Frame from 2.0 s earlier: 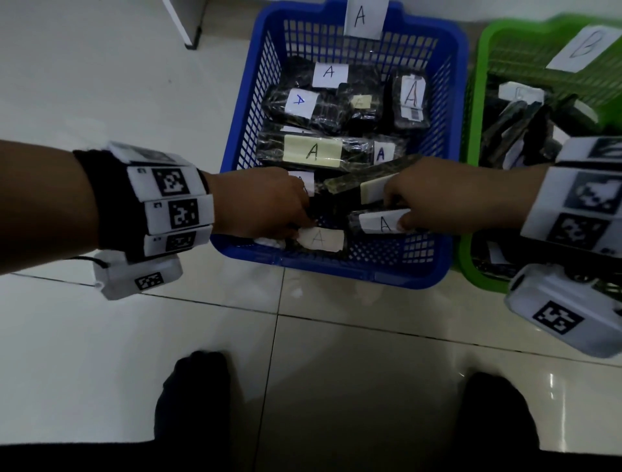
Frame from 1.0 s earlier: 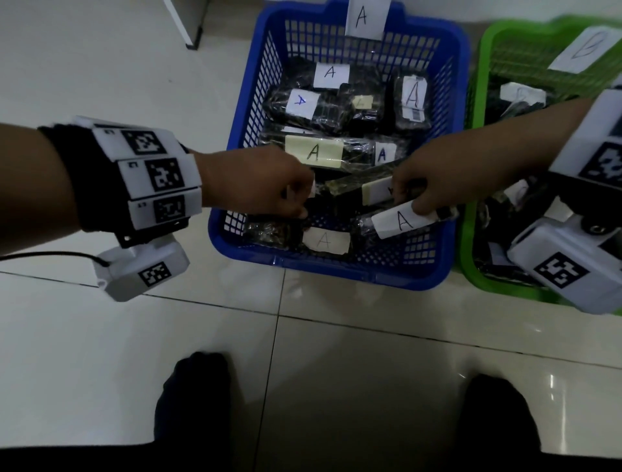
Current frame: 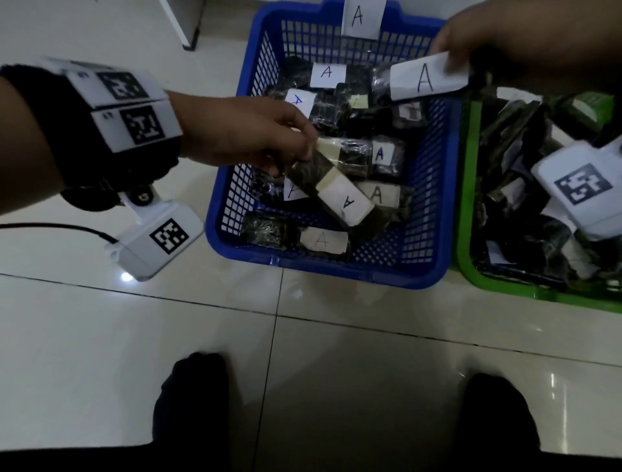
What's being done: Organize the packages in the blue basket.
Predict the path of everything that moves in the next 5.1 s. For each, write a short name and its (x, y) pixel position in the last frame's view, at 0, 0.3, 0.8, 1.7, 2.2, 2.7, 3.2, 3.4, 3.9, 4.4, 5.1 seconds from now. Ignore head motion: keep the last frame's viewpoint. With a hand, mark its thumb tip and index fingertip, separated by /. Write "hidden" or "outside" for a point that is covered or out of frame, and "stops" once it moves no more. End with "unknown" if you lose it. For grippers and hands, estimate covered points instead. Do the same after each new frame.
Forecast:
black wrapped package with white A label: (426, 78) (405, 96) (370, 182) (378, 221) (371, 234) (368, 232) (374, 233) (386, 206) (377, 236) (374, 241) (381, 242)
long dark package with white-on-yellow A label: (343, 197) (314, 167) (230, 112) (274, 156) (277, 167) (293, 176) (293, 173) (292, 174) (283, 176) (287, 187) (289, 190)
mottled package with beige A label: (380, 196) (380, 196) (380, 196) (380, 196) (380, 196) (380, 196) (380, 196) (380, 196) (380, 196) (356, 210) (358, 218)
left hand: (304, 155)/(317, 152) (348, 99)/(349, 114) (272, 44)/(279, 56) (315, 122)/(328, 110) (320, 134)/(332, 119) (330, 144)/(326, 134) (330, 141)/(332, 131) (330, 142)/(333, 132) (323, 148)/(326, 135) (331, 172)/(330, 147) (330, 161)/(329, 142)
right hand: (432, 69)/(429, 84) (413, 88)/(414, 100) (381, 180)/(374, 165) (387, 220)/(381, 202) (384, 232)/(386, 223) (362, 254)/(352, 202) (373, 251)/(358, 213) (389, 224)/(379, 190) (381, 252)/(374, 221) (379, 260)/(364, 235) (386, 257)/(373, 241)

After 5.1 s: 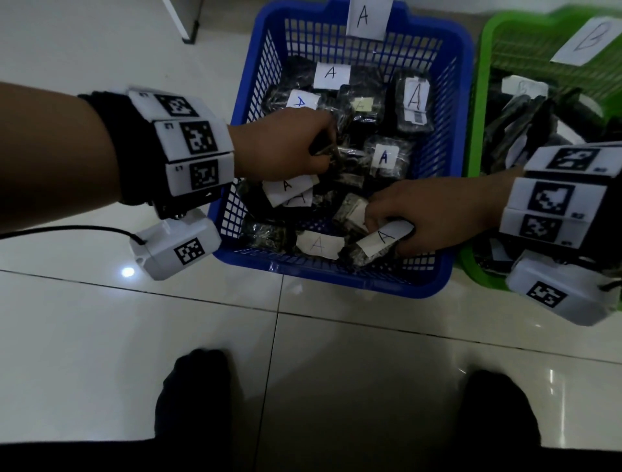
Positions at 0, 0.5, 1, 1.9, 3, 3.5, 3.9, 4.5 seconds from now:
black wrapped package with white A label: (382, 239) (378, 220) (378, 216) (406, 154) (381, 189) (377, 187) (369, 187) (372, 193)
mottled package with beige A label: (360, 215) (360, 217) (370, 223) (370, 223) (370, 223) (359, 215) (372, 216) (378, 225)
left hand: (331, 157)/(331, 138) (326, 157)/(328, 139) (320, 155)/(333, 126) (320, 168)/(341, 123) (331, 187)/(367, 165) (326, 199)/(364, 185) (316, 206)/(354, 188) (266, 232)/(281, 206)
right hand: (387, 254)/(374, 238) (380, 233)/(370, 214) (380, 241)/(380, 200) (408, 170)/(413, 137) (380, 210)/(384, 180) (377, 250)/(379, 205) (381, 253)/(383, 199) (398, 250)/(388, 197)

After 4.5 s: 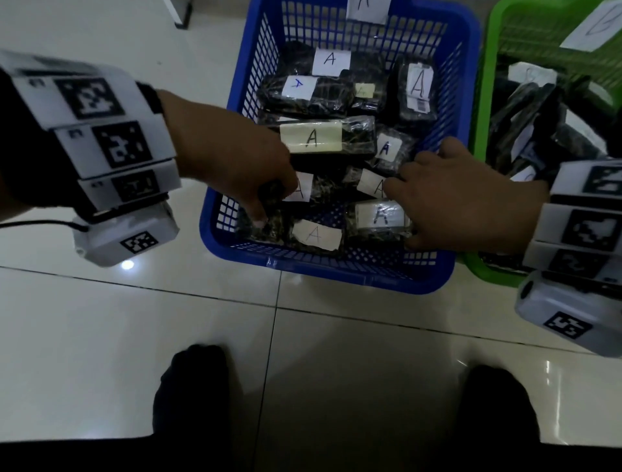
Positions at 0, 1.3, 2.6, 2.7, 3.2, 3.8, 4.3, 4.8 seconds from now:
long dark package with white-on-yellow A label: hidden (201, 121) hidden hidden hidden (238, 115) (298, 164) (373, 160)
mottled package with beige A label: (379, 219) (376, 231) hidden hidden hidden hidden hidden (372, 234)
small package with red A label: (262, 228) (257, 218) stops
small dark package with torn, faint A label: (317, 236) (317, 236) (296, 224) (296, 225) (293, 227) (300, 222) (305, 233) (308, 233)
left hand: (263, 227)/(278, 199) (275, 177)/(279, 170) (256, 207)/(269, 187) (244, 210)/(261, 181) (270, 213)/(267, 188) (307, 70)/(314, 74) (312, 86)/(310, 90) (371, 90)/(352, 82)
right hand: (399, 245)/(389, 190) (388, 230)/(383, 212) (304, 243)/(312, 221) (302, 247)/(310, 213) (297, 247)/(290, 203) (296, 235)/(289, 195) (318, 233)/(311, 200) (366, 149)/(364, 112)

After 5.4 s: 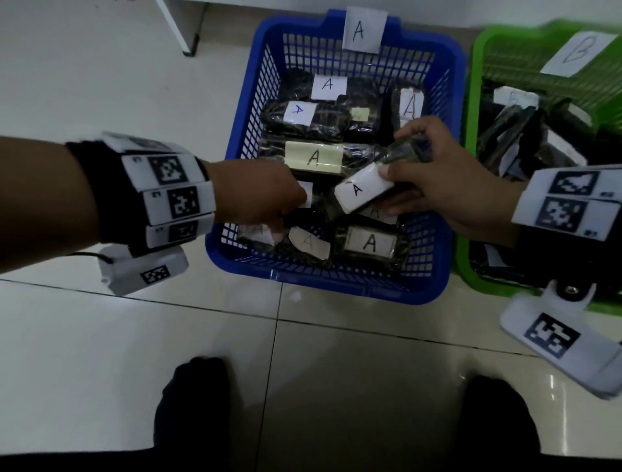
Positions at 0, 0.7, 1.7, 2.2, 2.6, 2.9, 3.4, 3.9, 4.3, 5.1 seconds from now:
long dark package with white-on-yellow A label: (367, 185) (339, 216) (301, 225) (307, 213) (316, 210) (316, 212) (348, 206) (357, 204) stops
left hand: (286, 231)/(284, 213) (288, 146)/(309, 99) (290, 146)/(311, 103) (289, 148)/(311, 101) (285, 149)/(309, 103) (302, 120)/(298, 101) (270, 239)/(313, 236) (298, 248)/(301, 232) (305, 254)/(312, 231) (285, 238)/(299, 237)
right hand: (377, 168)/(393, 142) (355, 217)/(346, 198) (319, 240)/(294, 200) (330, 230)/(303, 196) (340, 230)/(309, 205) (341, 227)/(305, 204) (365, 231)/(341, 203) (370, 229)/(348, 200) stops

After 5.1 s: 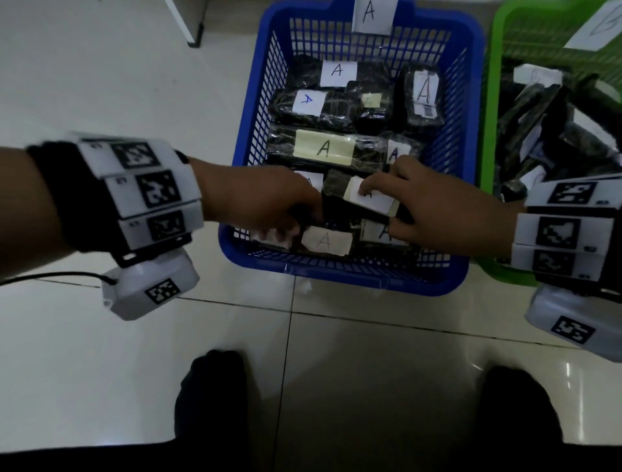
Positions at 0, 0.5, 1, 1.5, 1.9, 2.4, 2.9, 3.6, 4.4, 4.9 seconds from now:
long dark package with white-on-yellow A label: (370, 197) (346, 213) stops
black wrapped package with blue-ink A label: (312, 105) (312, 105) (309, 102) (322, 87) (302, 20) (360, 46) (448, 97) (439, 120) (422, 170) (425, 172)
long package with yellow A label: (325, 148) (325, 148) (325, 148) (325, 148) (325, 148) (325, 148) (327, 138) (355, 50) stops
left hand: (297, 230)/(312, 228) (281, 236)/(291, 232) (297, 127)/(313, 96) (315, 104)/(313, 73) (323, 31)/(297, 1) (361, 54)/(352, 40) (313, 123)/(319, 118) (325, 39)/(336, 34) (344, 81)/(332, 62) (336, 82)/(324, 65)
right hand: (383, 223)/(360, 189) (370, 234)/(342, 202) (372, 181)/(362, 148) (388, 127)/(387, 104) (375, 116)/(375, 73) (381, 19)/(382, 11) (445, 65)/(448, 32) (441, 90)/(443, 53) (422, 141)/(420, 117) (418, 148)/(421, 119)

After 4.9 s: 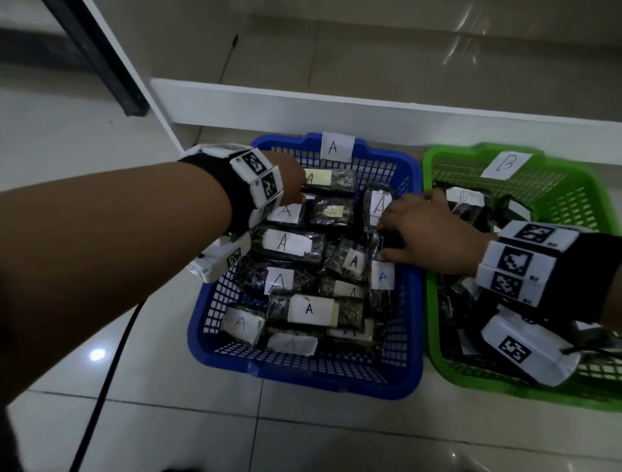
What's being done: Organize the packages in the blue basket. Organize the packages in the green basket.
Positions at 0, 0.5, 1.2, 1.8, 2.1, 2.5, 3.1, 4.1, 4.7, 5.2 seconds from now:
black wrapped package with blue-ink A label: (382, 275) (381, 284) (386, 290) (386, 290) (386, 290) (386, 290) (386, 290) (386, 290) (386, 290) hidden
clear-wrapped dark package with faint B label: hidden hidden hidden hidden hidden hidden hidden (469, 193) (514, 197) (564, 185)
black package with white B label: (465, 198) (465, 198) (465, 198) (465, 198) (465, 198) (465, 198) (471, 199) (478, 201) (474, 200) (470, 199)
left hand: (305, 197)/(296, 181) (296, 200)/(302, 176) (295, 196)/(304, 180) (294, 200)/(296, 191) (307, 200)/(297, 187) (445, 167)/(429, 164) (485, 222)/(457, 198) (467, 187)/(472, 157) (505, 178)/(494, 162) (487, 180)/(467, 165)
right hand: (374, 255)/(376, 229) (369, 257)/(369, 235) (342, 272)/(325, 239) (349, 271)/(342, 242) (370, 242)/(363, 225) (514, 164)/(505, 166) (502, 204)/(502, 204) (522, 228)/(507, 195) (525, 199)/(512, 172) (568, 173)/(560, 174)

